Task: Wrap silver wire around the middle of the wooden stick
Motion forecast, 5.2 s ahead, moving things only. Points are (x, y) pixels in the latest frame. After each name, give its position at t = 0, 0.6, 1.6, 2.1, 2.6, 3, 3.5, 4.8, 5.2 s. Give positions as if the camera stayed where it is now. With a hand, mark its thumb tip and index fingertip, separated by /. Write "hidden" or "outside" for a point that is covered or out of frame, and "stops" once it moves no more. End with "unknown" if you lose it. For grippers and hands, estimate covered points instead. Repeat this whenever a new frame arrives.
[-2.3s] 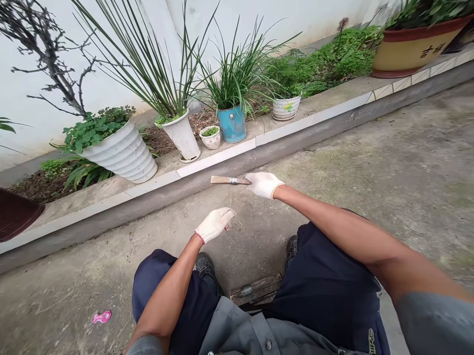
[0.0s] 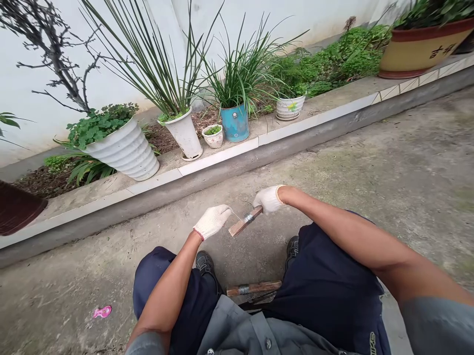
wire-wrapped wooden stick: (247, 220) (235, 188) (237, 190) (240, 223) (239, 198) (241, 236) (234, 196) (244, 229) (232, 190)
thin silver wire: (236, 214) (236, 207) (238, 208) (235, 214) (237, 215) (240, 222) (237, 212) (237, 219) (233, 205)
wooden stick spool of wire: (250, 288) (249, 279) (246, 273) (245, 274) (236, 291) (235, 292) (232, 291) (226, 290) (224, 287)
right hand: (270, 213)/(265, 214) (256, 189)/(253, 189) (259, 191)/(255, 190) (261, 221)/(260, 218) (261, 197)/(256, 196) (265, 233)/(262, 230) (256, 199)/(252, 197) (264, 222)/(262, 221) (252, 194)/(251, 194)

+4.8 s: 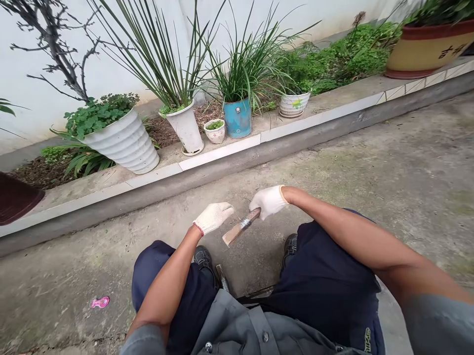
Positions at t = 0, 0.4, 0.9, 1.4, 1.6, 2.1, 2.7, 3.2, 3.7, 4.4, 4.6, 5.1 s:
wire-wrapped wooden stick: (244, 225) (233, 186) (243, 219) (233, 181) (242, 194) (236, 202) (243, 194) (236, 204) (233, 181) (234, 190) (235, 177) (246, 223)
thin silver wire: (238, 215) (234, 201) (238, 213) (232, 198) (235, 205) (232, 212) (232, 201) (230, 211) (230, 198) (232, 202) (231, 196) (237, 213)
wooden stick spool of wire: (224, 284) (223, 281) (224, 280) (226, 274) (224, 273) (225, 273) (218, 270) (218, 270) (217, 268) stops
right hand: (264, 219)/(262, 218) (253, 190)/(252, 190) (266, 214)/(264, 213) (250, 190)/(251, 189) (266, 195)/(259, 194) (257, 209)/(258, 206) (265, 194)/(260, 194) (257, 210)/(258, 206) (251, 188)/(251, 187) (251, 202)/(256, 202) (250, 188)/(252, 187) (268, 221)/(267, 218)

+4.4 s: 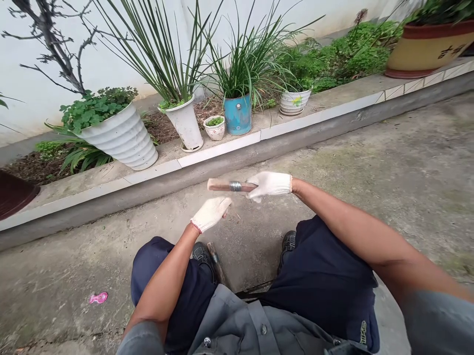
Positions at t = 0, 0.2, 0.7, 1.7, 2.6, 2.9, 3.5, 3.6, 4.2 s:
wire-wrapped wooden stick: (234, 186) (235, 174) (245, 219) (243, 215) (245, 217) (233, 194) (245, 212) (244, 221) (231, 174)
thin silver wire: (232, 198) (230, 193) (236, 210) (236, 208) (234, 208) (233, 205) (238, 210) (236, 213) (234, 194)
left hand: (229, 201)/(230, 210) (231, 207)/(231, 215) (228, 205)/(227, 212) (231, 206)/(230, 213) (228, 204)/(228, 211) (232, 204)/(230, 214) stops
right hand: (251, 199)/(256, 198) (250, 185)/(252, 184) (268, 217)/(267, 215) (265, 214)/(264, 211) (268, 213)/(266, 211) (252, 206)/(255, 203) (265, 208)/(260, 206) (266, 214)/(262, 214) (247, 183)/(249, 183)

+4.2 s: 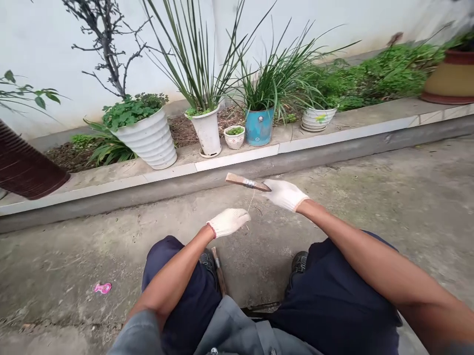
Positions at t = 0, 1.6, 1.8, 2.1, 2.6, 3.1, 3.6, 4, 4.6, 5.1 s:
wire-wrapped wooden stick: (248, 182) (257, 230) (251, 234) (247, 197) (258, 242) (245, 197) (256, 246) (243, 203) (258, 242) (248, 200)
thin silver wire: (250, 203) (252, 215) (252, 218) (251, 208) (252, 228) (253, 212) (253, 227) (250, 216) (254, 225) (254, 214)
wooden stick spool of wire: (219, 270) (228, 259) (230, 259) (230, 263) (236, 272) (233, 270) (237, 269) (238, 270) (233, 269) (235, 268)
left hand: (249, 216)/(245, 225) (247, 206)/(241, 213) (251, 208)/(245, 216) (253, 212)/(248, 220) (245, 222)/(243, 230) (253, 222)/(251, 231) (247, 221)/(244, 228) (252, 221)/(249, 231) (247, 217)/(246, 225) (255, 223)/(249, 233)
right hand: (264, 194)/(265, 194) (276, 230)/(275, 226) (272, 236)/(274, 230) (261, 207)/(265, 206) (277, 243)/(274, 238) (262, 210)/(263, 209) (277, 240)/(273, 236) (261, 217)/(263, 216) (282, 237)/(279, 235) (268, 210)/(267, 207)

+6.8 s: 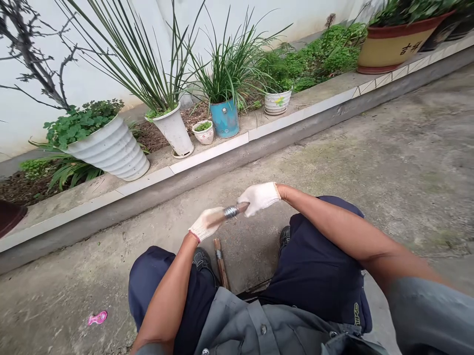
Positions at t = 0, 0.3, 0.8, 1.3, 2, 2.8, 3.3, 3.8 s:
wire-wrapped wooden stick: (229, 212) (228, 191) (240, 227) (228, 188) (226, 201) (239, 225) (231, 189) (235, 229)
thin silver wire: (228, 218) (230, 207) (232, 216) (226, 203) (226, 211) (232, 216) (230, 207) (234, 219)
right hand: (249, 216)/(249, 213) (250, 195)/(247, 192) (261, 219)/(259, 217) (249, 192)/(247, 190) (246, 208)/(247, 206) (260, 219)/(258, 217) (253, 191)/(249, 189) (256, 225)/(256, 220)

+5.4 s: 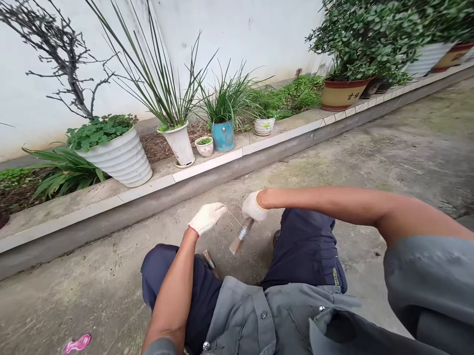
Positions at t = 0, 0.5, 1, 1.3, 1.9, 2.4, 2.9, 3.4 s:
wire-wrapped wooden stick: hidden (216, 171) (240, 237) (224, 214) (234, 218) (222, 178) (232, 217) (227, 184)
thin silver wire: (233, 216) (226, 190) (234, 214) (232, 211) (228, 204) (227, 188) (231, 205) (228, 193)
wooden stick spool of wire: (211, 264) (215, 262) (214, 264) (215, 262) (217, 258) (221, 248) stops

